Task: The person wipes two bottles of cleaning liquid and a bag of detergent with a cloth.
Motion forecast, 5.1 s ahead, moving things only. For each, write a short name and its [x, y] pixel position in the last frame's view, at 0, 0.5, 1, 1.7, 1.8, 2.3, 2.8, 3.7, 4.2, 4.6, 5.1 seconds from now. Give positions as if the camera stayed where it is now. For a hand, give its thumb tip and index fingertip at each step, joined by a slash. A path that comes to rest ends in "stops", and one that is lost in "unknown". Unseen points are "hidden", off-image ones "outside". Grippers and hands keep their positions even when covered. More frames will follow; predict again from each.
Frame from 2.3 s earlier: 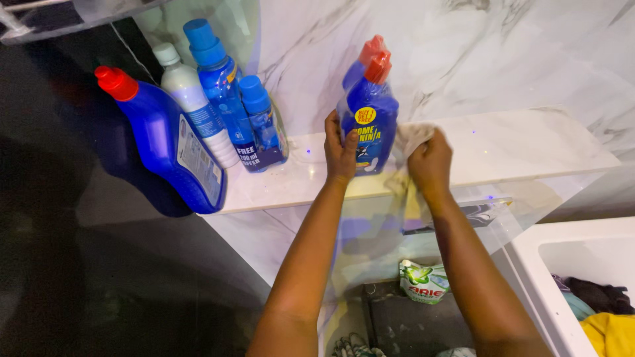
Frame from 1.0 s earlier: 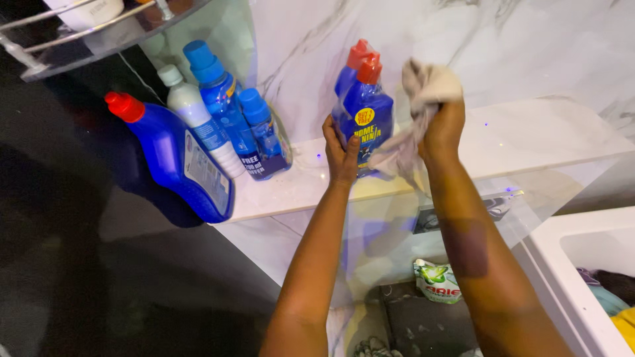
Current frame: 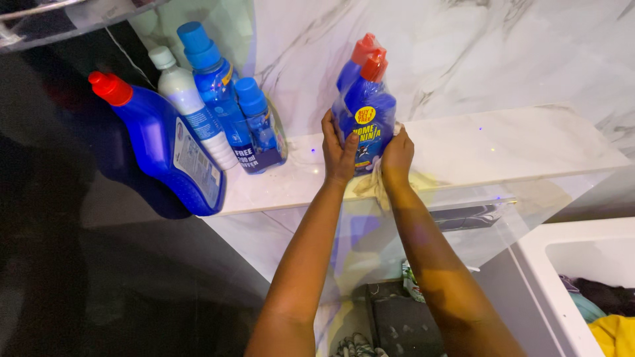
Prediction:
twin pack of blue cleaner bottles with red caps: [366, 115] [368, 115] [375, 120] [378, 111] [378, 108] [379, 112] [375, 111] [357, 127] [366, 134] [365, 100] [371, 106]
beige cloth: [378, 178] [397, 94] [401, 112] [407, 120] [409, 115] [395, 176] [415, 170] [367, 96] [361, 73] [355, 100] [370, 144]
left hand: [355, 135]/[334, 107] [351, 136]/[338, 105] [349, 125]/[341, 106] [390, 147]/[334, 100] [387, 147]/[335, 99] [383, 148]/[335, 101] [379, 148]/[334, 101] [386, 156]/[332, 101] [385, 155]/[334, 103] [363, 140]/[337, 100] [352, 131]/[341, 102]
right hand: [402, 126]/[386, 123] [411, 41]/[379, 52] [422, 74]/[401, 83] [443, 64]/[407, 67] [444, 46]/[401, 53] [408, 108]/[385, 112] [443, 127]/[445, 131] [348, 61]/[356, 48] [373, 3]/[373, 14] [364, 80]/[403, 48] [357, 149]/[402, 124]

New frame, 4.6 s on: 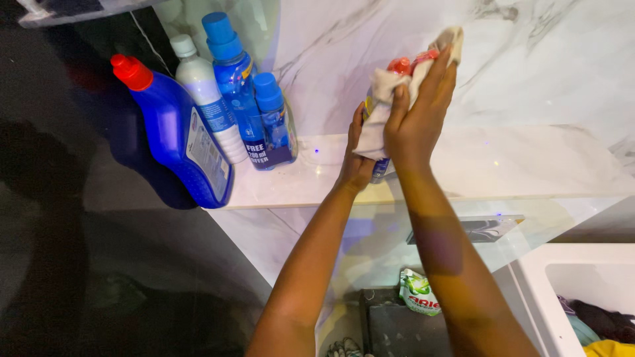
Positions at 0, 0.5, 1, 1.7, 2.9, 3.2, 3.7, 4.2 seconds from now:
twin pack of blue cleaner bottles with red caps: [394, 104] [399, 111] [399, 116] [392, 113] [397, 106] [394, 105] [393, 107] [397, 113]
beige cloth: [389, 104] [395, 149] [395, 170] [412, 148] [404, 155] [412, 131] [397, 150] [390, 180]
left hand: [389, 145]/[364, 102] [378, 135]/[367, 104] [372, 136]/[363, 113] [389, 144]/[364, 116] [364, 128]/[365, 112] [361, 131]/[363, 114] [385, 140]/[362, 113] [369, 136]/[363, 114]
right hand: [401, 84]/[445, 54] [380, 154]/[429, 131] [376, 178]/[423, 150] [408, 157]/[429, 119] [374, 187]/[393, 154] [389, 145]/[435, 122] [437, 108]/[432, 86] [436, 134]/[411, 135]

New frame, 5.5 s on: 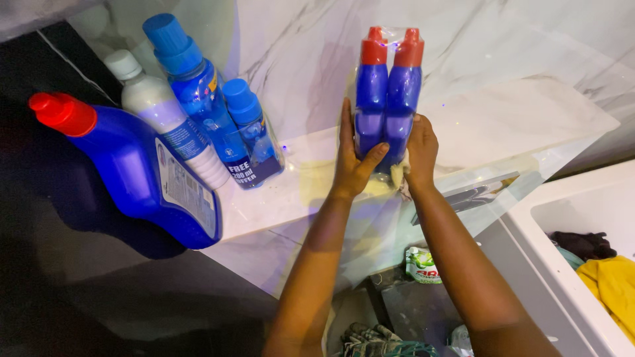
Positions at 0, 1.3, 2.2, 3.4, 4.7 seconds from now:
twin pack of blue cleaner bottles with red caps: [387, 104] [381, 90] [375, 94] [378, 97] [379, 107]
beige cloth: [398, 174] [385, 117] [423, 73] [385, 159] [470, 108]
left hand: [385, 146]/[346, 101] [387, 142]/[338, 100] [394, 138]/[333, 99] [360, 137]/[334, 99] [381, 133]/[341, 105]
right hand: [419, 118]/[402, 120] [399, 137]/[388, 122] [437, 99]/[428, 64] [387, 173]/[384, 144] [489, 99]/[523, 75]

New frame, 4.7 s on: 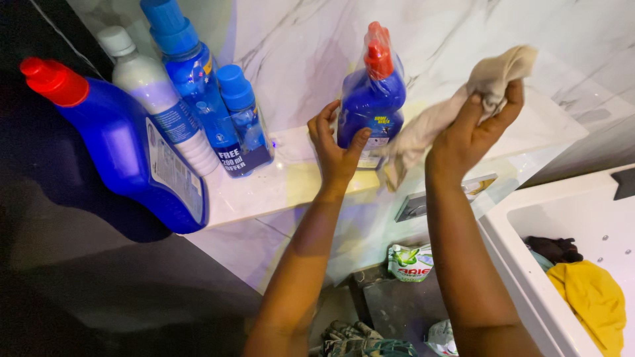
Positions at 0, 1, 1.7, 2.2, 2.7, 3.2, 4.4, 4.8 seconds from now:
twin pack of blue cleaner bottles with red caps: [371, 104] [368, 99] [364, 94] [368, 97] [360, 99] [369, 96] [376, 87] [379, 83]
beige cloth: [456, 109] [389, 147] [388, 110] [362, 165] [400, 91] [377, 157] [356, 155] [368, 139]
left hand: [371, 130]/[334, 101] [359, 125]/[327, 98] [354, 124]/[332, 98] [353, 127]/[333, 99] [352, 124]/[331, 96] [359, 127]/[331, 100] [321, 122]/[338, 97] [336, 123]/[344, 97]
right hand: [475, 101]/[506, 80] [362, 170]/[394, 144] [377, 117]/[387, 93] [357, 174]/[356, 158] [393, 97]/[398, 82] [372, 164]/[375, 149] [353, 170]/[354, 150] [368, 154]/[366, 135]

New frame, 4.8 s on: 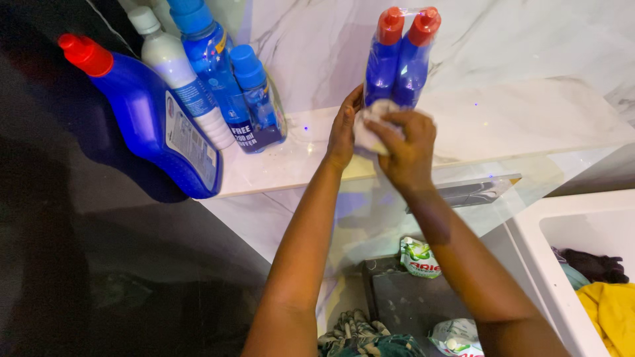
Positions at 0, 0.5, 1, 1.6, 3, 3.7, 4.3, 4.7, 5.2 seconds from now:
twin pack of blue cleaner bottles with red caps: [396, 71] [405, 44] [398, 72] [395, 78] [394, 80] [401, 80] [395, 80] [305, 114] [220, 129]
beige cloth: [373, 127] [373, 74] [405, 122] [404, 121] [362, 159] [416, 151] [416, 129] [406, 122] [406, 124]
left hand: [347, 110]/[362, 85] [392, 132]/[364, 85] [375, 112]/[365, 85] [365, 112]/[364, 86] [336, 111]/[360, 88] [384, 126]/[361, 87] [401, 139]/[349, 80] [340, 148]/[264, 141] [268, 149]/[191, 167]
right hand: [374, 143]/[370, 123] [378, 87]/[370, 60] [401, 135]/[405, 117] [398, 131]/[405, 112] [365, 167]/[355, 147] [424, 166]/[415, 144] [414, 137]/[419, 119] [413, 135]/[412, 120] [414, 138]/[413, 125]

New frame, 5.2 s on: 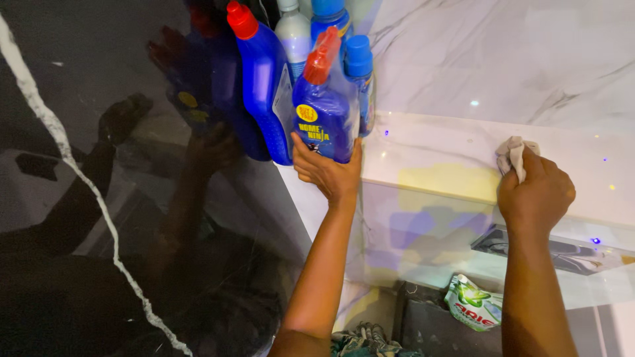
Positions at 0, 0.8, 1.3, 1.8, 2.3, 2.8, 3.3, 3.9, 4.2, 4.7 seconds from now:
beige cloth: [514, 157] [518, 155] [521, 154] [524, 159] [524, 158] [518, 157] [502, 150] [550, 273] outside outside
left hand: [360, 140]/[290, 136] [364, 145]/[289, 140] [466, 205]/[458, 170] [415, 186]/[380, 169] [361, 155]/[294, 140] [363, 175]/[313, 169] [450, 172]/[440, 144] [476, 191]/[477, 183] [514, 354]/[523, 352] outside
right hand: [519, 175]/[523, 160] [526, 178]/[528, 160] [529, 182]/[532, 162] [532, 182]/[533, 163] [532, 186]/[531, 165] [526, 183]/[527, 165] [502, 159]/[511, 148] [574, 295]/[558, 267] outside outside

